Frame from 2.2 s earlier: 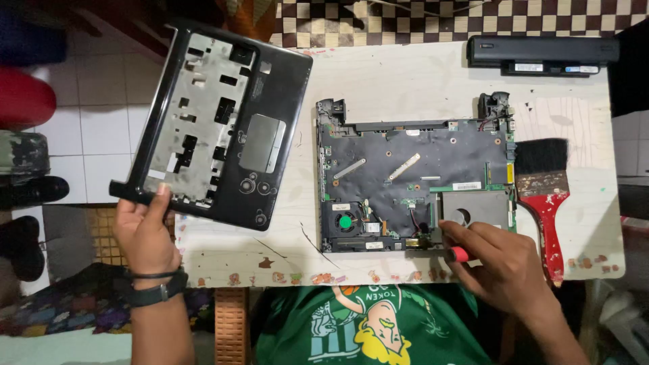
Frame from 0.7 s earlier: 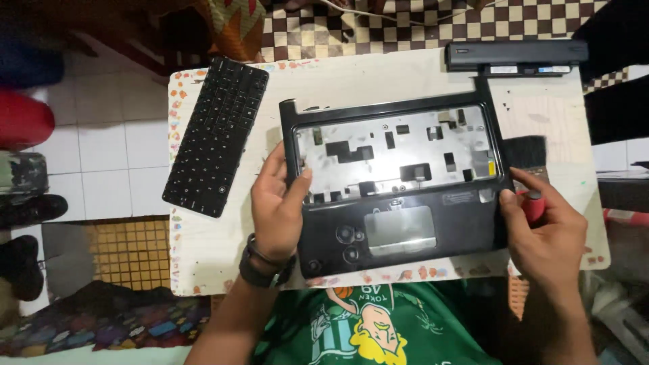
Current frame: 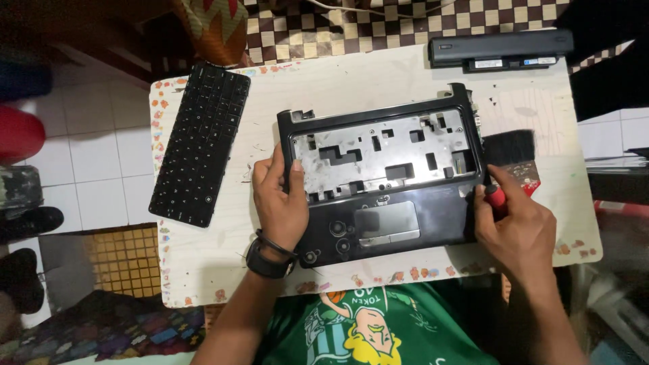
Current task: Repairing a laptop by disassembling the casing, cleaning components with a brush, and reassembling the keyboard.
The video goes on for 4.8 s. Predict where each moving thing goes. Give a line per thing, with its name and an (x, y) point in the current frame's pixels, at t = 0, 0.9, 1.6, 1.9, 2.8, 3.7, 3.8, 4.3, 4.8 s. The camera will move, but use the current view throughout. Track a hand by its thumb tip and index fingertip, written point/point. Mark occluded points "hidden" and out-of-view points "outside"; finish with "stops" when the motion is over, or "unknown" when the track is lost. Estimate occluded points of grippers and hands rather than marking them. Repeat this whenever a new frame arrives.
black laptop top cover with touchpad: (383, 180) (387, 180) (387, 185) (387, 184) (383, 185) (357, 187) (359, 194) stops
laptop base with motherboard: (383, 182) (383, 182) (388, 187) (387, 187) (383, 167) (357, 189) (359, 196) stops
red-handled screwdriver: (495, 197) (487, 204) (483, 197) (479, 196) (501, 208) (487, 200) (485, 203) (474, 206) (463, 210)
left hand: (296, 165)/(280, 141) (301, 168)/(285, 144) (301, 163)/(302, 163) (301, 167)/(304, 165) (249, 198)/(240, 178) (263, 186)/(273, 183) (267, 188)/(276, 195) (284, 188)/(269, 197) (278, 194)/(264, 184)
right hand: (482, 193)/(490, 170) (480, 202)/(491, 172) (477, 198)/(489, 174) (473, 201)/(488, 174) (469, 203)/(481, 213) (460, 201)/(469, 203) (457, 201)/(464, 210) (454, 205)/(463, 212) (450, 209)/(473, 220)

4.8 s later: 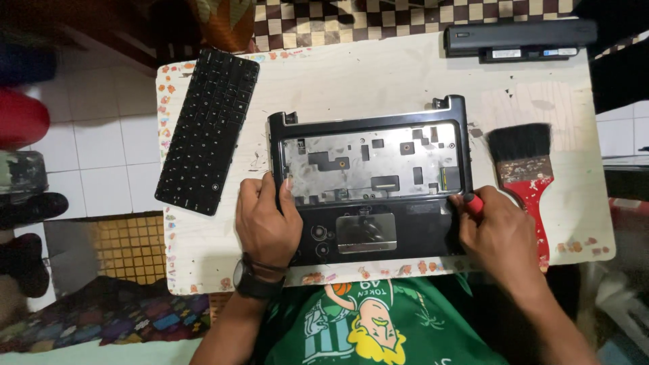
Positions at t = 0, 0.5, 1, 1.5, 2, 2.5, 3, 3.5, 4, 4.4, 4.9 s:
red-handled screwdriver: (473, 204) (470, 206) (474, 208) (541, 210) (555, 223) (476, 224) (524, 197) (551, 233) (541, 230) (539, 225) outside
red paintbrush with black bristles: (525, 179) (525, 179) (525, 179) (524, 182) (524, 174) (425, 193) (468, 163) (515, 187) (512, 187) stops
left hand: (286, 183)/(271, 173) (329, 202)/(268, 168) (312, 198)/(269, 168) (352, 219)/(299, 172) (392, 270)/(391, 217) (392, 264)/(387, 219) (386, 263)/(372, 230) (386, 263)/(373, 230) (389, 265)/(373, 232) (387, 267)/(373, 232) (391, 261)/(373, 230)
right hand: (459, 202)/(482, 214) (459, 206)/(478, 205) (461, 204)/(476, 201) (505, 205)/(533, 194) (528, 215)/(554, 201) (470, 233)/(458, 198) (508, 207)/(508, 169) (526, 230)/(539, 213) (521, 230)/(535, 213) (517, 230)/(538, 212) (646, 141)/outside

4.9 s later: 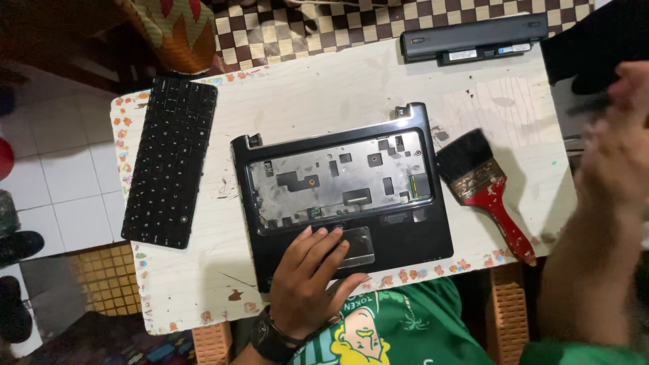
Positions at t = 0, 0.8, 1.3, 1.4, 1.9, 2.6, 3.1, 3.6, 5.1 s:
red-handled screwdriver: (619, 93) (530, 63) (529, 63) (530, 62) (525, 66) (456, 227) (434, 235) (425, 244) (236, 144)
tiny screw: hidden (469, 90) (469, 90) (469, 90) (467, 90) (369, 243) (353, 241) (346, 240) (231, 168)
left hand: (368, 274)/(347, 246) (369, 273)/(348, 244) (369, 273)/(347, 244) (369, 272)/(347, 244) (368, 271)/(347, 244) (366, 264)/(360, 233) (341, 248)/(347, 240) (335, 244)/(342, 240) (270, 221)/(258, 194)
right hand: (601, 130)/(617, 78) (543, 43)/(537, 53) (544, 42)/(536, 57) (547, 40)/(540, 56) (541, 41)/(534, 63) (494, 240)/(467, 211) (470, 249)/(447, 212) (456, 261)/(442, 223) (230, 157)/(231, 140)

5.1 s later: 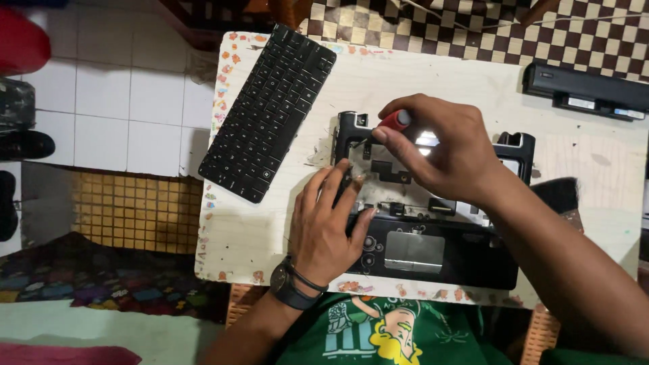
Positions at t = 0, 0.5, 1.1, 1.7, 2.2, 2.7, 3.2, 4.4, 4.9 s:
red-handled screwdriver: (388, 126) (373, 124) (364, 125) (368, 136) (366, 139) (365, 128) (365, 126) (357, 131) hidden
left hand: (371, 209)/(363, 178) (373, 211)/(360, 182) (349, 150)/(360, 127) (344, 139)/(368, 114) (366, 154)/(373, 109) (360, 149)/(373, 110) (365, 148)/(367, 107) (355, 144)/(351, 141) (352, 140)/(339, 147)
right hand: (378, 137)/(383, 120) (358, 139)/(368, 127) (357, 140)/(355, 125) (344, 151)/(378, 125) (344, 170)/(343, 101) (356, 133)/(375, 130) (341, 137)/(390, 132) (362, 142)/(373, 135) (374, 139)/(353, 133)

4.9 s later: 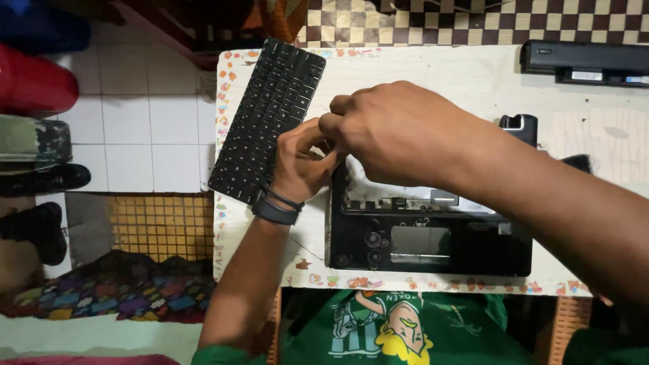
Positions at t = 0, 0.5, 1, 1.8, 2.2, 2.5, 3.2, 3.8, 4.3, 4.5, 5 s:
red-handled screwdriver: hidden hidden hidden hidden hidden (564, 145) outside outside outside outside (583, 252)
tiny screw: hidden hidden hidden hidden hidden hidden (601, 117) (600, 117) (602, 124) (573, 155) (494, 238)
left hand: (345, 141)/(333, 149) (337, 150)/(331, 152) (343, 148)/(336, 152) (354, 151)/(347, 141) (355, 153)/(354, 135) (368, 188)/(339, 139) (336, 203)/(326, 223) (339, 206)/(325, 225) (351, 202)/(325, 187) (459, 241)/(443, 206) (497, 239)/(498, 236)
right hand: (361, 138)/(341, 135) (347, 143)/(337, 138) (350, 139)/(338, 131) (346, 134)/(351, 121) (372, 163)/(370, 148) (588, 150)/(580, 130) outside outside outside outside (629, 256)/(610, 239)

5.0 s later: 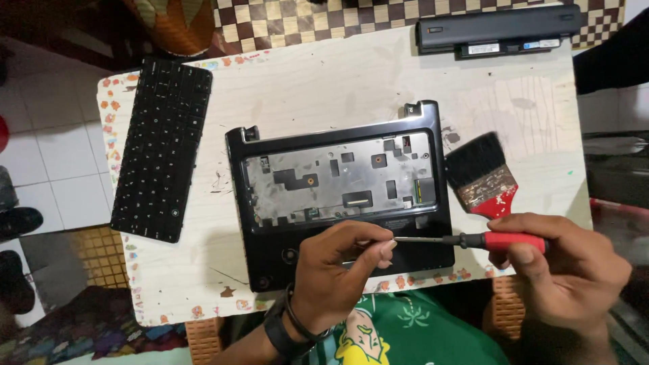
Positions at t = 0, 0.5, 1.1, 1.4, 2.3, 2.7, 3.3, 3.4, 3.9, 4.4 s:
red-handled screwdriver: (479, 241) (474, 246) (468, 252) (455, 258) (467, 229) (391, 226) (375, 217) (376, 216) (385, 215) (370, 216)
tiny screw: (393, 239) (387, 241) (381, 238) (372, 231) (345, 221) (331, 215) (326, 213) stops
left hand: (387, 244)/(389, 240) (378, 238)/(384, 237) (369, 236)/(379, 240) (364, 230)/(374, 232) (324, 244)/(316, 227) (328, 253)/(318, 230) stops
right hand: (515, 242)/(504, 224) (517, 244)/(499, 227) (509, 262)/(499, 235) (485, 280)/(479, 246) (492, 248)/(487, 217) (402, 242)/(399, 227) (381, 238)/(380, 219) (384, 237)/(381, 220) (395, 230)/(392, 215) (376, 235)/(374, 220)

